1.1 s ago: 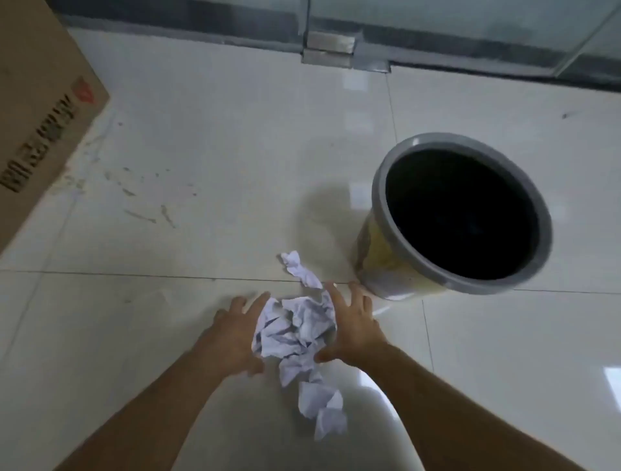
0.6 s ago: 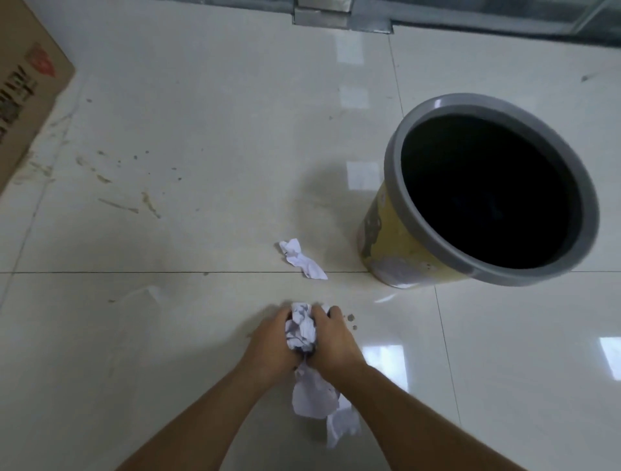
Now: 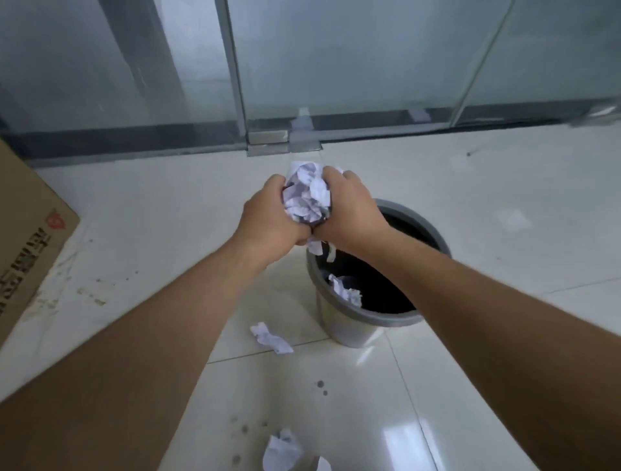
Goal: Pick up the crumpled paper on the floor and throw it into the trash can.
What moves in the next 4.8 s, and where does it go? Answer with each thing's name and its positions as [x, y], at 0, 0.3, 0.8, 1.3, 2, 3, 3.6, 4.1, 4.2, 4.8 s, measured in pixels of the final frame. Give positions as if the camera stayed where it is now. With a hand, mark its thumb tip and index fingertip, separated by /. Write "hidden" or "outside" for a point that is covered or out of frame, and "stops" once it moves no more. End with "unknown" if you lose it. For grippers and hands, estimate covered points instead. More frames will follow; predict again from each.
bunch of crumpled white paper: [307, 194] [378, 210] [357, 285] stops
twisted white paper scrap: [272, 339] [272, 339] [272, 339] [286, 349] [290, 404] [367, 267] hidden hidden hidden hidden
wide white paper scrap: [281, 453] [281, 453] [281, 453] [281, 453] [282, 412] hidden hidden hidden hidden hidden
narrow white paper scrap: [323, 464] [323, 464] [323, 464] [323, 464] [288, 416] hidden hidden hidden hidden hidden
clear plastic scrap: [137, 402] [137, 402] [137, 402] [137, 402] [137, 402] [137, 402] [137, 402] [207, 319] [253, 262] [358, 227]
left hand: [314, 235]/[299, 202] [394, 244]/[378, 202] [332, 262]/[319, 208] [271, 393]/[289, 334] [284, 422]/[288, 394] [356, 260]/[336, 190] [143, 425]/[121, 393] [200, 319]/[200, 315] [239, 262]/[239, 257] [366, 226]/[362, 205]
right hand: [302, 228]/[313, 190] [389, 243]/[397, 210] [359, 273]/[372, 195] [321, 465]/[301, 390] [286, 428]/[287, 407] [395, 275]/[409, 209] [217, 437]/[221, 351] [256, 369]/[268, 296] [258, 340]/[277, 269] [318, 329]/[337, 274]

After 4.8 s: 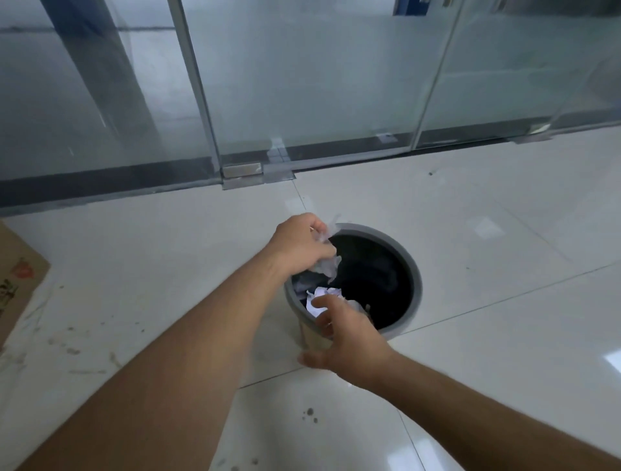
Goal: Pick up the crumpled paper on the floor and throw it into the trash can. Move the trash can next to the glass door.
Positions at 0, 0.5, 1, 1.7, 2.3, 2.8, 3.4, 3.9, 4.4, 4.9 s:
clear plastic scrap: [328, 253] [310, 286] hidden hidden hidden hidden hidden hidden hidden hidden
yellow trash can with gray rim: [354, 289] [354, 289] [350, 291] [343, 221] hidden hidden hidden hidden hidden hidden
left hand: [334, 251]/[329, 232] [291, 249]/[268, 231] [294, 275]/[286, 256] [254, 196]/[254, 173] unknown
right hand: [295, 355]/[311, 299] [384, 256]/[402, 224] [411, 295]/[409, 260] [430, 225]/[424, 192] unknown

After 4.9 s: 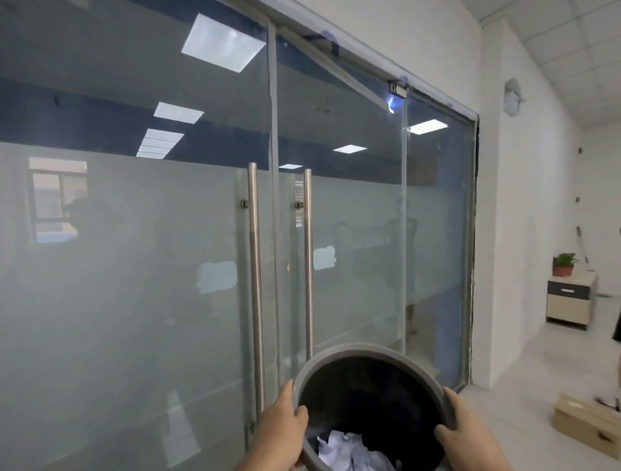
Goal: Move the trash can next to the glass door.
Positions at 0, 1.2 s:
yellow trash can with gray rim: [374, 413] outside
left hand: [304, 403]/[295, 376] outside
right hand: [437, 441]/[435, 393] outside

